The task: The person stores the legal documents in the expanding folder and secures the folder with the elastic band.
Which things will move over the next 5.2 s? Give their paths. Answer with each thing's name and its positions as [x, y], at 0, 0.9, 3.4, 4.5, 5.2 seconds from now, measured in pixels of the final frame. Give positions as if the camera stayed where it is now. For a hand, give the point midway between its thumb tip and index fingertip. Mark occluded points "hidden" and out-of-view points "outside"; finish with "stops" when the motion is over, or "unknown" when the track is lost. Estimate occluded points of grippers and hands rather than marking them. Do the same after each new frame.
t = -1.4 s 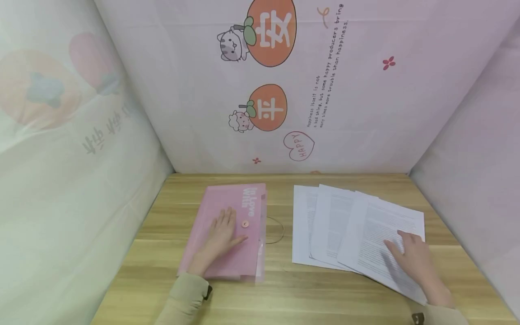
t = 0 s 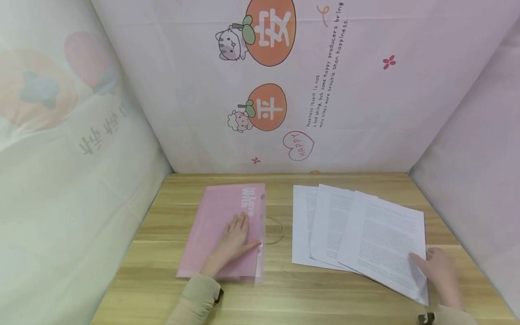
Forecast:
set of white printed documents: [383, 241] [383, 242] [383, 241] [374, 234] [357, 231]
right hand: [427, 252] [420, 260] [431, 250] [417, 246] [398, 243]

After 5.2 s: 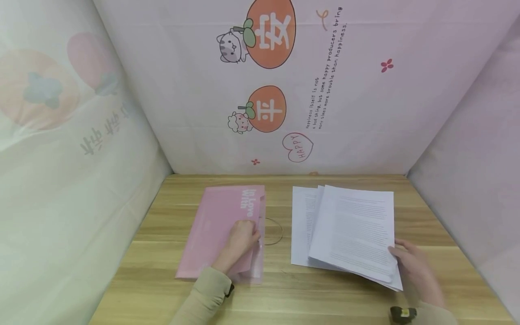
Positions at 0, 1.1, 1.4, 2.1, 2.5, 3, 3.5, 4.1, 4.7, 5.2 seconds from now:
set of white printed documents: [356, 232] [336, 230] [331, 228] [316, 225] [308, 224] [300, 223] [298, 220] [288, 221] [289, 217] [282, 220]
left hand: [259, 236] [254, 227] [251, 226] [247, 218] [246, 216] [246, 216] [245, 218] [243, 221] [245, 218] [245, 217]
right hand: [396, 244] [374, 238] [369, 236] [354, 231] [346, 229] [338, 226] [336, 224] [327, 223] [328, 219] [320, 222]

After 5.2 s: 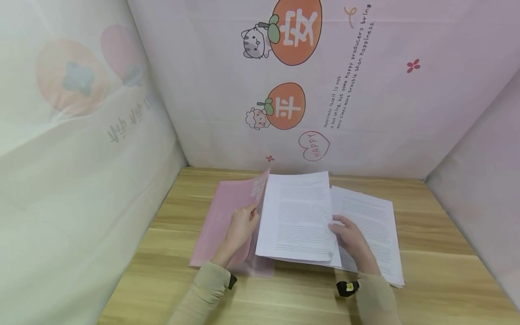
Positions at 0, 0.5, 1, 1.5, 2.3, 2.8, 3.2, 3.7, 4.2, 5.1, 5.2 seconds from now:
set of white printed documents: [296, 218] [289, 221] [286, 222] [285, 224] [284, 221] [277, 223] [275, 224] [272, 222] [268, 221] [264, 220] [263, 220]
right hand: [335, 222] [328, 224] [324, 225] [323, 228] [320, 224] [313, 225] [312, 227] [308, 223] [300, 222] [287, 221] [286, 221]

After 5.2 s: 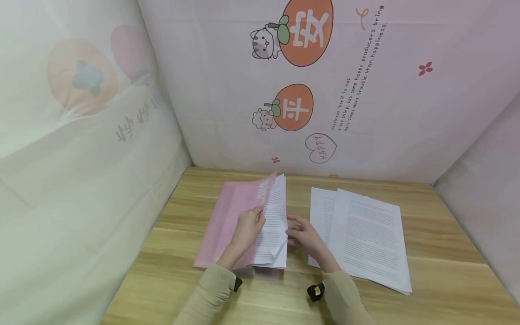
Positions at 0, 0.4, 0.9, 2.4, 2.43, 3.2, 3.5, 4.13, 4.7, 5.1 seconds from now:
right hand: [292, 224] [286, 223] [282, 223] [278, 222] [278, 222] [304, 224] [316, 224] [340, 227] [368, 228] [381, 231]

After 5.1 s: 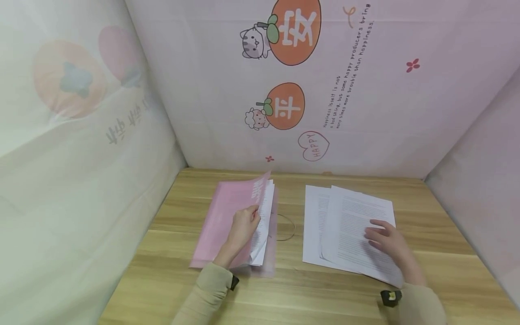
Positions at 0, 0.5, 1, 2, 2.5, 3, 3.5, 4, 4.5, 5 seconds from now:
right hand: [373, 227] [387, 233] [395, 236] [395, 246] [395, 250] [394, 250] [394, 250] [394, 246] [393, 247] [401, 245]

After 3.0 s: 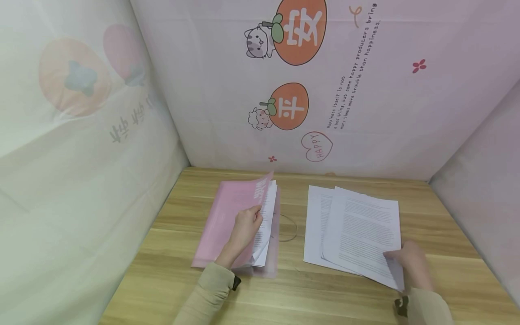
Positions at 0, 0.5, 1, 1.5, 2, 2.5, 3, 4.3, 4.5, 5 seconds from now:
set of white printed documents: [364, 234] [364, 233] [363, 234] [364, 235] [363, 235] [365, 233] [364, 230] [351, 228] [346, 226] [333, 223]
right hand: [398, 253] [397, 253] [397, 249] [397, 249] [404, 247] [405, 245] [406, 243] [384, 239] [382, 238] [370, 235]

